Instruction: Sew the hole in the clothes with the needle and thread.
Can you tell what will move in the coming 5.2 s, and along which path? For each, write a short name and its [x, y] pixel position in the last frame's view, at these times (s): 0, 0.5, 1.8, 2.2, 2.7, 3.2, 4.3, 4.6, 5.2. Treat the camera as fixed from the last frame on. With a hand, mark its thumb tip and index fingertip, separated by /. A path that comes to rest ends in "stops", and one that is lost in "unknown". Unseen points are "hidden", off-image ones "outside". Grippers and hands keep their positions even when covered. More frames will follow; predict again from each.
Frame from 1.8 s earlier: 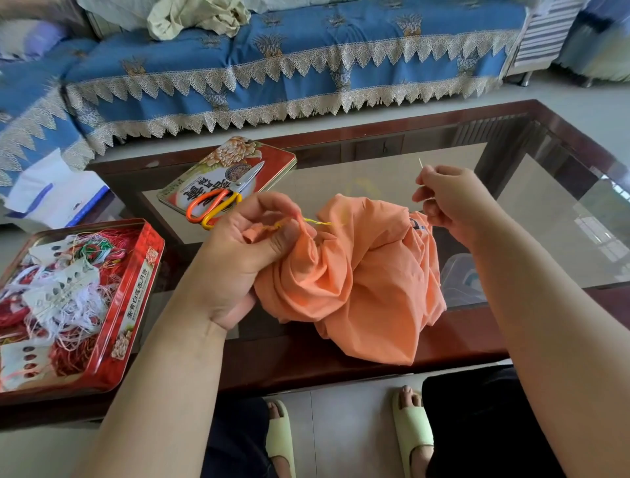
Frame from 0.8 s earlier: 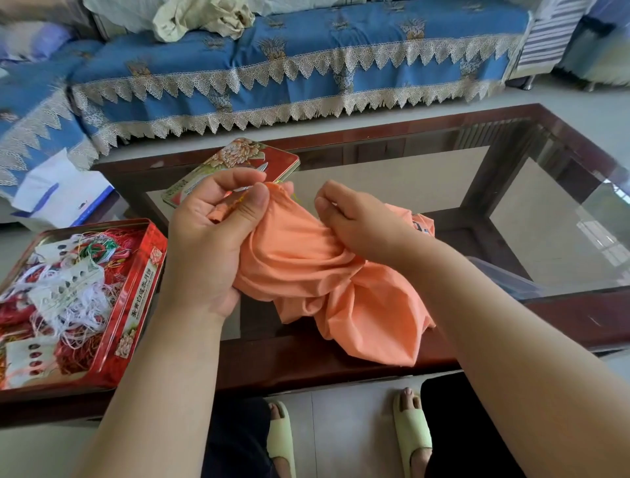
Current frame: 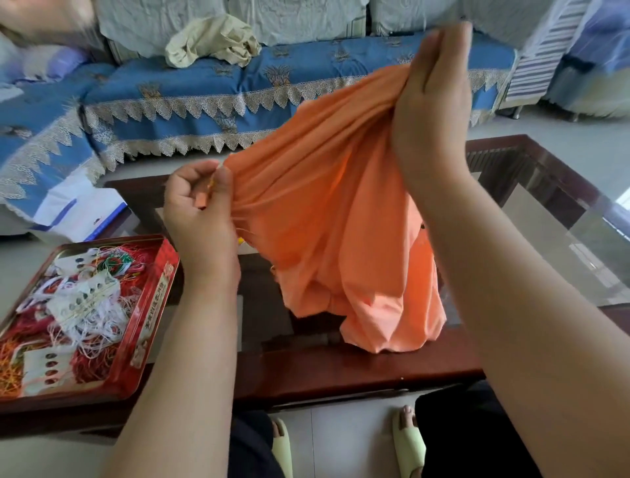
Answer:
orange garment: [340, 212] [339, 280] [342, 287] [345, 290] [349, 288] [345, 291] [358, 292] [355, 290] [343, 292]
sewing needle with yellow thread: [354, 207] [369, 200] [355, 168] [345, 180] [369, 176] [330, 200] [347, 179] [337, 200] [336, 197]
left hand: [226, 167]/[218, 167] [254, 207]/[257, 203] [334, 231]/[315, 220] [343, 260]/[333, 256] [339, 257]/[335, 259] [337, 255]/[334, 253] [339, 267]/[337, 257] [327, 264]/[324, 259] [304, 230]/[296, 226]
right hand: [434, 40]/[418, 56] [374, 196]/[379, 202] [358, 179]/[362, 183] [350, 187]/[352, 192] [372, 181]/[368, 194] [339, 208]/[338, 218] [347, 183]/[347, 207] [332, 202]/[337, 229] [342, 202]/[341, 224]

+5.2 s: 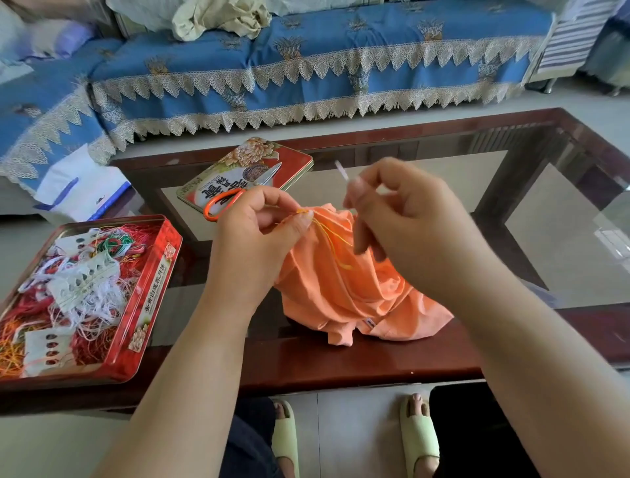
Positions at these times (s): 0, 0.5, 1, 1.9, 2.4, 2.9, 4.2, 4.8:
orange garment: [349, 281] [349, 277] [349, 274] [351, 275] [353, 275] [359, 272] [363, 276] [373, 280]
sewing needle with yellow thread: [343, 172] [321, 221] [322, 226] [321, 220] [329, 217] [333, 210] [313, 197] [350, 214]
left hand: [307, 211]/[298, 207] [316, 218]/[309, 207] [310, 224]/[312, 218] [308, 219]/[306, 216] [313, 214]/[309, 213] [330, 215]/[323, 211] [308, 209]/[312, 208] [348, 244]/[358, 237]
right hand: [349, 178]/[347, 204] [330, 222]/[333, 239] [337, 224]/[333, 239] [335, 216]/[334, 225] [342, 216]/[334, 223] [342, 210]/[334, 225] [358, 241]/[344, 241] [351, 188]/[331, 204]

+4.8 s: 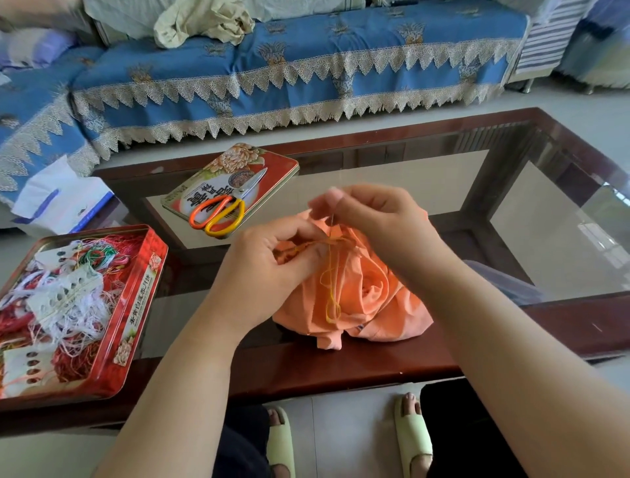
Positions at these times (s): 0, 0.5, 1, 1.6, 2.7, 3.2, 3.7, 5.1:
orange garment: [356, 284] [364, 282] [367, 273] [369, 273] [347, 273] [347, 279] [341, 284] [338, 278]
sewing needle with yellow thread: [332, 219] [364, 208] [452, 128] [437, 132] [311, 285] [338, 205] [350, 208] [312, 237]
left hand: [330, 248]/[340, 241] [332, 270]/[340, 267] [334, 281]/[347, 278] [349, 294]/[353, 298] [283, 220]/[292, 216] [303, 227]/[306, 223] [289, 259]/[304, 240] [298, 234]/[298, 228]
right hand: [332, 193]/[313, 209] [365, 205]/[373, 229] [435, 141]/[437, 153] [428, 140]/[420, 164] [314, 299]/[307, 324] [313, 230]/[318, 237] [329, 233]/[335, 238] [318, 244]/[308, 271]

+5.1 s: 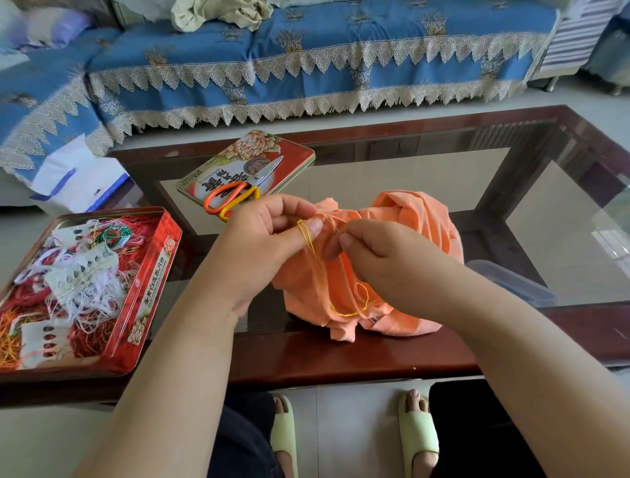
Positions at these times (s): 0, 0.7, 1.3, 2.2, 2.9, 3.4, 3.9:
orange garment: [359, 268] [361, 269] [376, 267] [372, 271] [376, 274] [387, 274] [392, 267]
sewing needle with yellow thread: [334, 225] [334, 225] [340, 218] [343, 216] [405, 161] [404, 175] [490, 112]
left hand: [320, 221]/[321, 215] [322, 217]/[317, 211] [334, 221]/[338, 215] [334, 225]/[339, 216] [354, 244]/[353, 234] [358, 255]/[362, 239] [367, 277]/[375, 259]
right hand: [340, 233]/[328, 259] [344, 233]/[328, 254] [338, 224]/[332, 256] [349, 217]/[343, 249] [393, 165]/[372, 194] [402, 173]/[415, 203] [486, 121]/[485, 148]

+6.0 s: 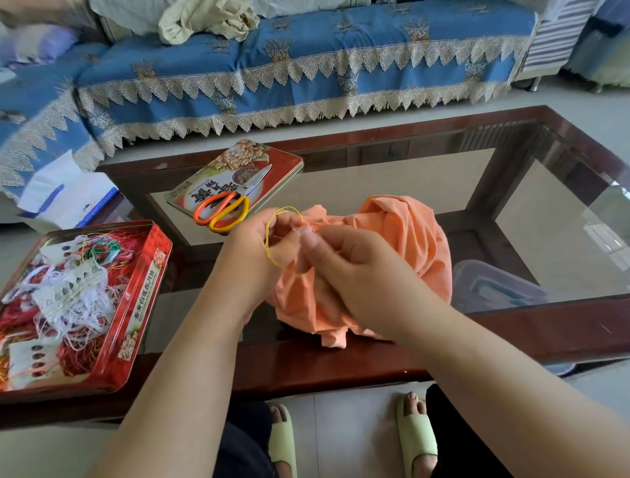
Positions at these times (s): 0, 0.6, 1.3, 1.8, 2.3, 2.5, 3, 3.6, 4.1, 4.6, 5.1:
orange garment: [362, 268] [341, 274] [336, 276] [336, 278] [345, 278] [343, 281] [342, 282] [341, 281] [339, 282] [344, 287] [339, 295]
sewing needle with yellow thread: [301, 227] [297, 232] [321, 185] [324, 198] [326, 189] [336, 173] [350, 171] [333, 185] [336, 211] [341, 250] [362, 231]
left hand: [310, 231]/[311, 226] [297, 231]/[292, 231] [308, 258]/[309, 237] [316, 254]/[312, 223] [321, 260]/[321, 228] [327, 266]/[326, 248] [318, 254]/[315, 225] [326, 258]/[323, 228] [317, 266]/[310, 240] [305, 280]/[295, 250] [293, 287]/[289, 256]
right hand: [304, 236]/[306, 277] [309, 235]/[308, 254] [330, 202]/[322, 215] [329, 208]/[326, 223] [329, 205]/[326, 210] [346, 191]/[345, 192] [360, 181]/[352, 196] [342, 203]/[336, 209] [343, 220]/[328, 238] [316, 274]/[341, 289] [330, 281]/[366, 275]

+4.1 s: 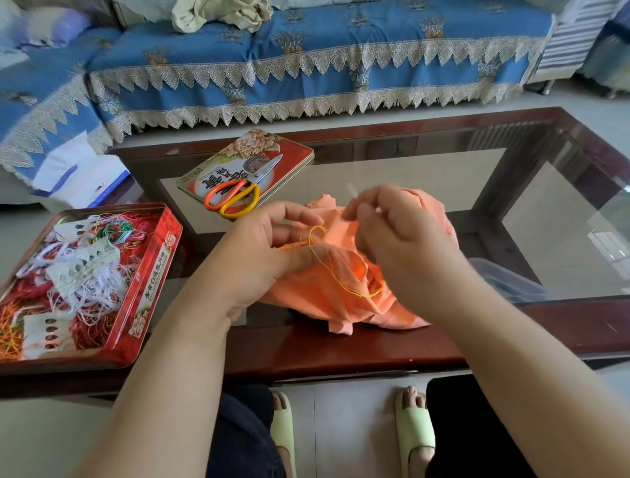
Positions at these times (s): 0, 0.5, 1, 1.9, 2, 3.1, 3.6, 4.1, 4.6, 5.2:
orange garment: [354, 266] [360, 270] [354, 278] [345, 280] [345, 280] [363, 268] [363, 269] [359, 274] stops
sewing needle with yellow thread: [354, 195] [358, 234] [380, 216] [388, 213] [388, 213] [341, 258] [356, 246] [380, 231] [399, 204] [400, 220]
left hand: [334, 248]/[326, 224] [322, 260]/[312, 232] [310, 268]/[306, 238] [323, 269]/[319, 257] [317, 265]/[317, 254] [316, 251]/[317, 246] [319, 251]/[310, 235] [345, 273]/[329, 237] [352, 281]/[339, 243] [317, 247]/[316, 243]
right hand: [361, 205]/[345, 222] [333, 256]/[356, 272] [345, 264]/[382, 259] [357, 247]/[401, 243] [357, 246]/[401, 243] [336, 260]/[330, 291] [343, 252]/[335, 275] [354, 252]/[358, 272] [387, 224]/[396, 238] [377, 243]/[389, 281]

